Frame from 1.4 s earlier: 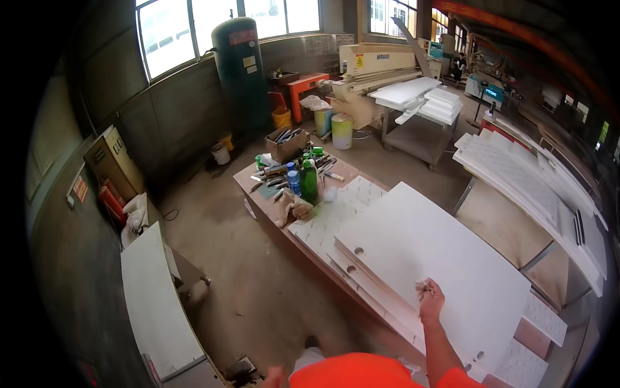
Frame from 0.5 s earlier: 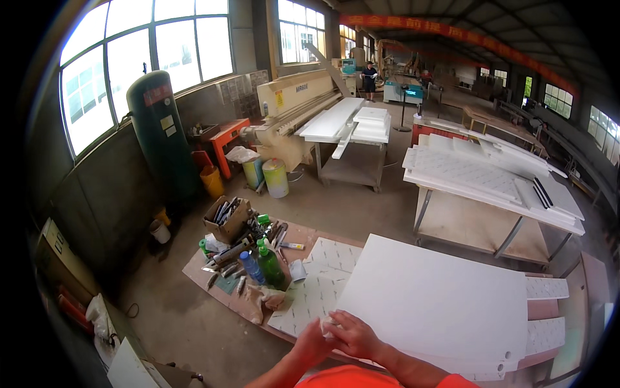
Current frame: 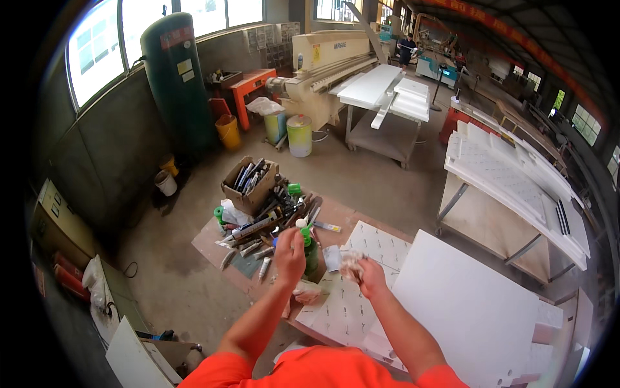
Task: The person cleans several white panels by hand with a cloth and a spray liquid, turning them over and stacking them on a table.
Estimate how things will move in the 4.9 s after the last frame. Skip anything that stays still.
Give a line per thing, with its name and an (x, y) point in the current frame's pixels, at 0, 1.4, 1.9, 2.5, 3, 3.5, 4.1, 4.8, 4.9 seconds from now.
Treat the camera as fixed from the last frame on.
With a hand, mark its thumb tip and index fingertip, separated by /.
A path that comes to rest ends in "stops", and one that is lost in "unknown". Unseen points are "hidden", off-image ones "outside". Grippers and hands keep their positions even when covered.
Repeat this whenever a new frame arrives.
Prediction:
off-white wiping cloth: (351, 265) (350, 247) (401, 294) (408, 269) (391, 301) (388, 338) (376, 328) (408, 347) (391, 343)
left hand: (299, 233)/(300, 231) (299, 229)/(299, 222) (331, 298)/(333, 280) (363, 337)/(366, 339) (358, 327)/(367, 337) (342, 311)/(349, 321) (342, 309)/(347, 318) (339, 296)/(343, 304) (354, 294)/(357, 299)
right hand: (358, 260)/(352, 255) (361, 244)/(356, 238) (375, 309)/(398, 287) (387, 281)/(405, 259) (372, 316)/(389, 291) (361, 354)/(387, 333) (350, 337)/(373, 319) (390, 351)/(417, 343) (362, 346)/(389, 335)

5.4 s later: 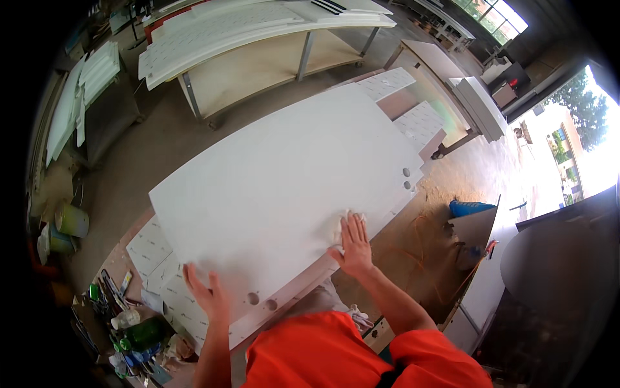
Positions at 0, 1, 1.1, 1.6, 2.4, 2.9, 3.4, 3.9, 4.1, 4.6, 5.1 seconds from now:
off-white wiping cloth: (349, 227) (306, 178) (292, 196) (264, 121) (328, 93) (394, 139) (364, 107) (410, 166) (403, 184) (410, 154) (425, 159)
white panel with printed film on one side: (289, 199) (289, 199) (289, 199) (289, 199) (289, 199) (289, 199) (289, 199) (289, 199) (293, 179) (289, 181) (299, 196)
left hand: (209, 275)/(189, 267) (201, 280)/(182, 272) (202, 281)/(183, 273) (216, 283)/(192, 274) (206, 289)/(187, 278) (202, 287)/(183, 281) (199, 264)/(183, 267) (195, 270)/(185, 275) (184, 275)/(181, 284) (187, 296)/(191, 304) (214, 319)/(217, 327)
right hand: (331, 247)/(347, 218) (309, 198)/(305, 174) (292, 222)/(279, 196) (251, 143)/(259, 119) (311, 105)/(323, 87) (379, 151)/(394, 133) (351, 116)/(366, 103) (401, 171)/(416, 162) (397, 183)/(401, 179) (406, 154)/(406, 159) (423, 160)/(422, 162)

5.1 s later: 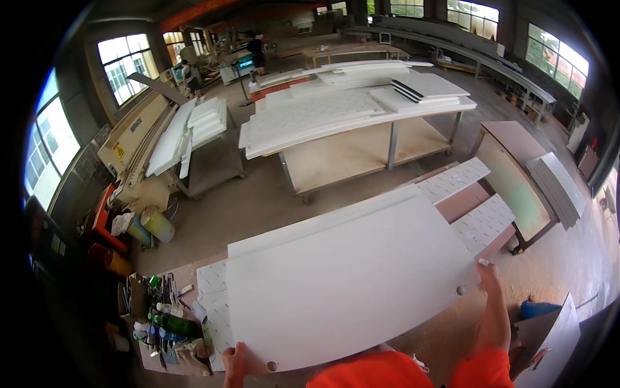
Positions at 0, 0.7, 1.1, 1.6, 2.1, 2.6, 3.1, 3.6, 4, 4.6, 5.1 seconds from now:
off-white wiping cloth: (482, 262) (533, 191) (481, 177) (461, 184) (374, 206) (435, 197) (434, 286) (475, 266) (376, 321) (256, 338) (251, 309)
white panel with printed film on one side: (354, 283) (340, 269) (355, 210) (359, 261) (364, 271) stops
left hand: (240, 344)/(240, 351) (149, 289)/(168, 285) (160, 238)/(170, 234) (214, 247)/(219, 260) (320, 240)/(312, 224) (325, 237)/(316, 218) (319, 235)/(311, 217) (322, 232)/(313, 215) (283, 280)/(274, 266) (236, 348)/(247, 341) (250, 326)/(229, 318)
right hand: (478, 264)/(479, 266) (542, 176)/(538, 181) (495, 151)/(483, 155) (459, 177)/(455, 190) (360, 219)/(369, 203) (417, 203)/(437, 191) (416, 295)/(439, 280) (458, 273)/(478, 264) (359, 345)/(369, 328) (254, 353)/(247, 333) (250, 325)/(240, 296)

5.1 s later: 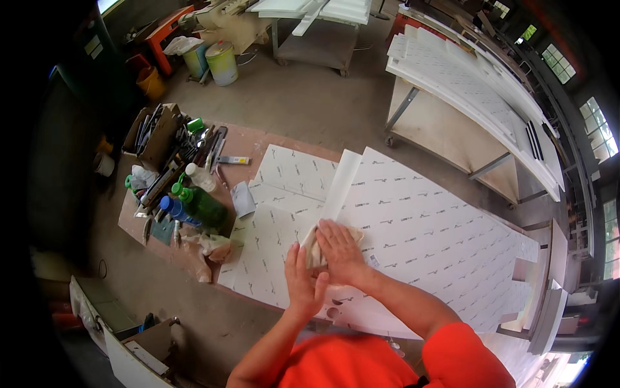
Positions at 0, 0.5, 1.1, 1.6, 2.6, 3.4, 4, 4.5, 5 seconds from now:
off-white wiping cloth: (327, 244) (400, 182) (359, 297) (477, 326) (456, 368) outside outside (460, 363) (456, 372)
white panel with printed film on one side: (431, 247) (431, 247) (431, 247) (431, 247) (431, 247) (431, 247) (431, 247) (427, 277) (445, 296)
left hand: (327, 275)/(303, 250) (341, 276)/(323, 250) (334, 268)/(323, 242) (323, 254)/(314, 230) (363, 232)/(357, 209) (371, 238)/(362, 208) (384, 241)/(374, 224) (327, 216)/(316, 203) (365, 209)/(352, 197)
right hand: (312, 261)/(322, 222) (399, 177)/(416, 165) (366, 296)/(382, 277) (480, 329)/(486, 327) (458, 376)/(450, 376) outside outside (471, 360)/(463, 363) (465, 373)/(452, 376)

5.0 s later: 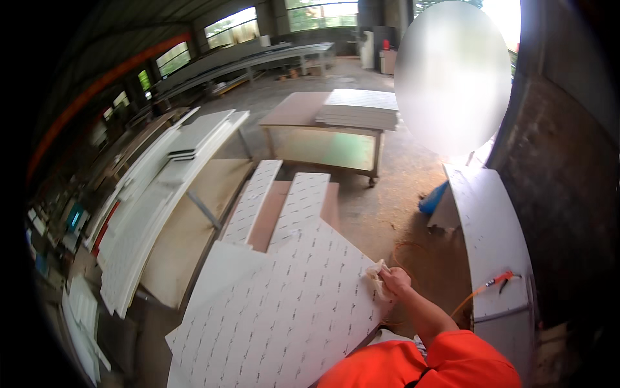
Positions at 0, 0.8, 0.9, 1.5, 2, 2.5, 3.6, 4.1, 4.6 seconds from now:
off-white wiping cloth: (379, 279) (493, 266) (503, 266) (474, 238) (389, 261) (282, 275) (256, 264) (245, 244) (214, 257)
white panel with printed film on one side: (281, 315) (413, 246) (427, 243) (465, 207) (449, 200) stops
left hand: outside (304, 231)/(296, 241) (327, 227)/(319, 238) (394, 222)/(394, 232) (364, 282)/(368, 286) (270, 364)/(270, 364) (258, 370)/(240, 372) (256, 370)/(240, 372) (254, 374)/(240, 375)
right hand: (379, 269)/(385, 280) (499, 256)/(498, 267) (509, 257)/(509, 268) (479, 230)/(476, 234) (387, 250)/(378, 247) (288, 270)/(276, 261) (266, 272)/(255, 250) (249, 238)/(247, 239) (218, 260)/(214, 243)

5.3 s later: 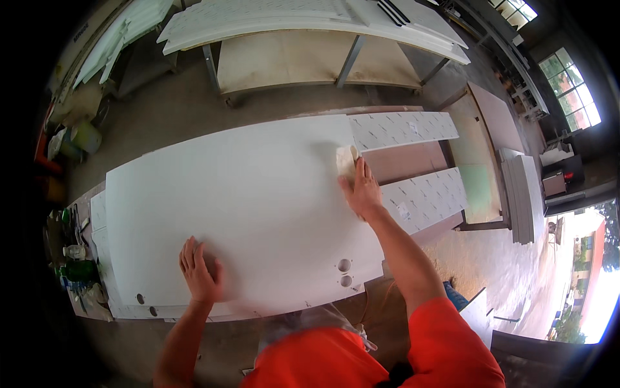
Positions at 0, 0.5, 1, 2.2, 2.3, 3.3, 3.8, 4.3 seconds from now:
off-white wiping cloth: (347, 164) (286, 258) (255, 270) (314, 136) (317, 130) (333, 115) (328, 119) (150, 169)
left hand: (215, 262)/(201, 244) (213, 260)/(200, 243) (213, 257)/(200, 242) (219, 270)/(202, 255) (219, 270)/(203, 255) (217, 265)/(200, 251) (224, 266)/(205, 249) (190, 283)/(176, 268)
right hand: (341, 181)/(362, 159) (280, 280)/(304, 249) (254, 291)/(270, 262) (306, 146)/(332, 120) (311, 138)/(338, 115) (310, 116)/(344, 104) (308, 123)/(338, 109) (135, 185)/(147, 149)

